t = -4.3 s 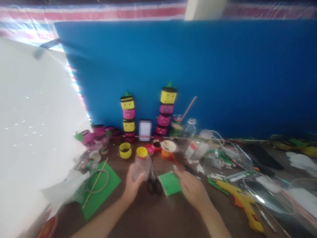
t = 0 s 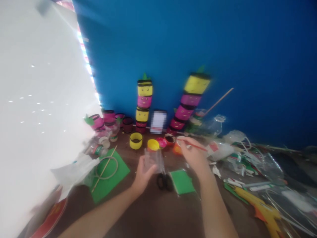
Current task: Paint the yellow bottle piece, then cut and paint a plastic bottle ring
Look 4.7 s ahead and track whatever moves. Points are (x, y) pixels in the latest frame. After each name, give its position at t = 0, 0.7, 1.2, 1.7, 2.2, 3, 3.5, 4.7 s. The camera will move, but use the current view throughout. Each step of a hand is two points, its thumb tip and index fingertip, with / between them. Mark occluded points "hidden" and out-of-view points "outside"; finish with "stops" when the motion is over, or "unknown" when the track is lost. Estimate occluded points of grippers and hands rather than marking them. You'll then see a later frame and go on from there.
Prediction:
red paintbrush: (192, 145) (187, 144) (199, 145) (202, 145) (207, 144) (188, 145) (199, 144) (196, 147)
orange paper cup with white inside: (180, 146) (181, 144) (181, 145) (182, 145) (185, 146) (189, 146) stops
small cup of black paint: (170, 140) (170, 140) (170, 140) (170, 140) (170, 140) (169, 140) (171, 143) (170, 152)
right hand: (183, 141)/(179, 141) (180, 142)/(175, 142) (189, 142)/(184, 142) (192, 143)/(189, 146) (197, 143)/(197, 150) (179, 143)/(176, 144) (189, 142)/(185, 146) (187, 147)/(187, 154)

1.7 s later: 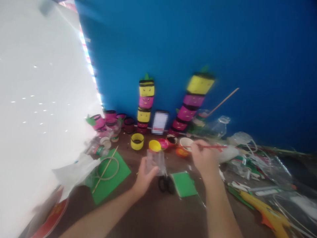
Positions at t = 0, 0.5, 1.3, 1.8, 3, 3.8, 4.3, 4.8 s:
red paintbrush: (206, 147) (210, 146) (191, 146) (202, 146) (199, 149) (231, 168) (215, 177) (211, 182)
orange paper cup with white inside: (185, 147) (188, 148) (191, 148) stops
small cup of black paint: (171, 141) (171, 141) (171, 141) (173, 145) (172, 154) stops
right hand: (195, 144)/(191, 148) (200, 145)/(200, 152) (181, 144)/(178, 146) (192, 144)/(188, 148) (189, 149)/(190, 156) (215, 160)/(211, 159) (214, 175)/(214, 176) (207, 176)/(206, 177)

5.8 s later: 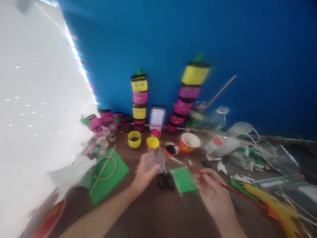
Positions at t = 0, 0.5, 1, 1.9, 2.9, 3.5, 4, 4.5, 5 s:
clear plastic bottle ring: (156, 160) (156, 161) (156, 161) (157, 165) (158, 169) stops
red paintbrush: (214, 181) (212, 182) (212, 182) (214, 181) (210, 183) (210, 183) (212, 182) (210, 184) (208, 186)
left hand: (159, 165)/(153, 157) (160, 166)/(154, 158) (160, 166)/(155, 158) (163, 174)/(156, 155) (166, 183)/(160, 158) stops
right hand: (202, 173)/(201, 173) (200, 174)/(200, 174) (198, 174)/(198, 173) (205, 172)/(202, 172) (195, 175)/(194, 174) (195, 175)/(193, 173) (197, 174)/(196, 172) (196, 177)/(195, 173) (195, 178)/(193, 175)

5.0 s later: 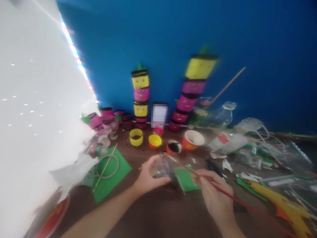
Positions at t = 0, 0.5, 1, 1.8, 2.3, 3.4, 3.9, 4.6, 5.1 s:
red paintbrush: (214, 185) (214, 184) (214, 183) (215, 180) (208, 176) (201, 177) (202, 178) (203, 179) (202, 181)
left hand: (169, 181)/(163, 157) (169, 179)/(161, 156) (169, 178)/(160, 155) (164, 170)/(152, 154) (165, 169)/(152, 152) (166, 171)/(156, 152) stops
right hand: (199, 177)/(198, 174) (199, 175)/(197, 173) (199, 175)/(197, 173) (201, 168)/(197, 166) (189, 160)/(187, 158) (191, 169)/(188, 168) (190, 169)/(187, 168) (191, 170)/(188, 168) (192, 172)/(187, 170)

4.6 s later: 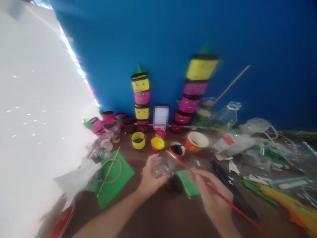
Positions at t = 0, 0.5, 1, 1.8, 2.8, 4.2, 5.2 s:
red paintbrush: (208, 185) (208, 187) (209, 189) (210, 191) (205, 190) (203, 195) (202, 197)
left hand: (170, 176)/(158, 156) (170, 178)/(159, 157) (170, 177)/(158, 157) (171, 178)/(156, 155) (173, 183)/(160, 157) (173, 182)/(158, 155) (171, 180)/(157, 155)
right hand: (196, 175)/(192, 173) (197, 177)/(192, 175) (198, 179)/(193, 177) (203, 183)/(198, 181) (197, 181)/(191, 180) (197, 186)/(192, 185) (200, 191)/(194, 189)

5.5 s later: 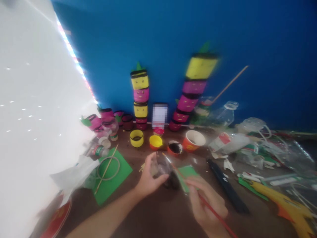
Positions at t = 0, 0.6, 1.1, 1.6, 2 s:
red paintbrush: (198, 194) (198, 193) (200, 190) (202, 189) (198, 192)
right hand: (193, 185)/(187, 184) (192, 183)/(186, 181) (193, 180)/(188, 178) (195, 179)/(191, 177) (191, 181)/(186, 178)

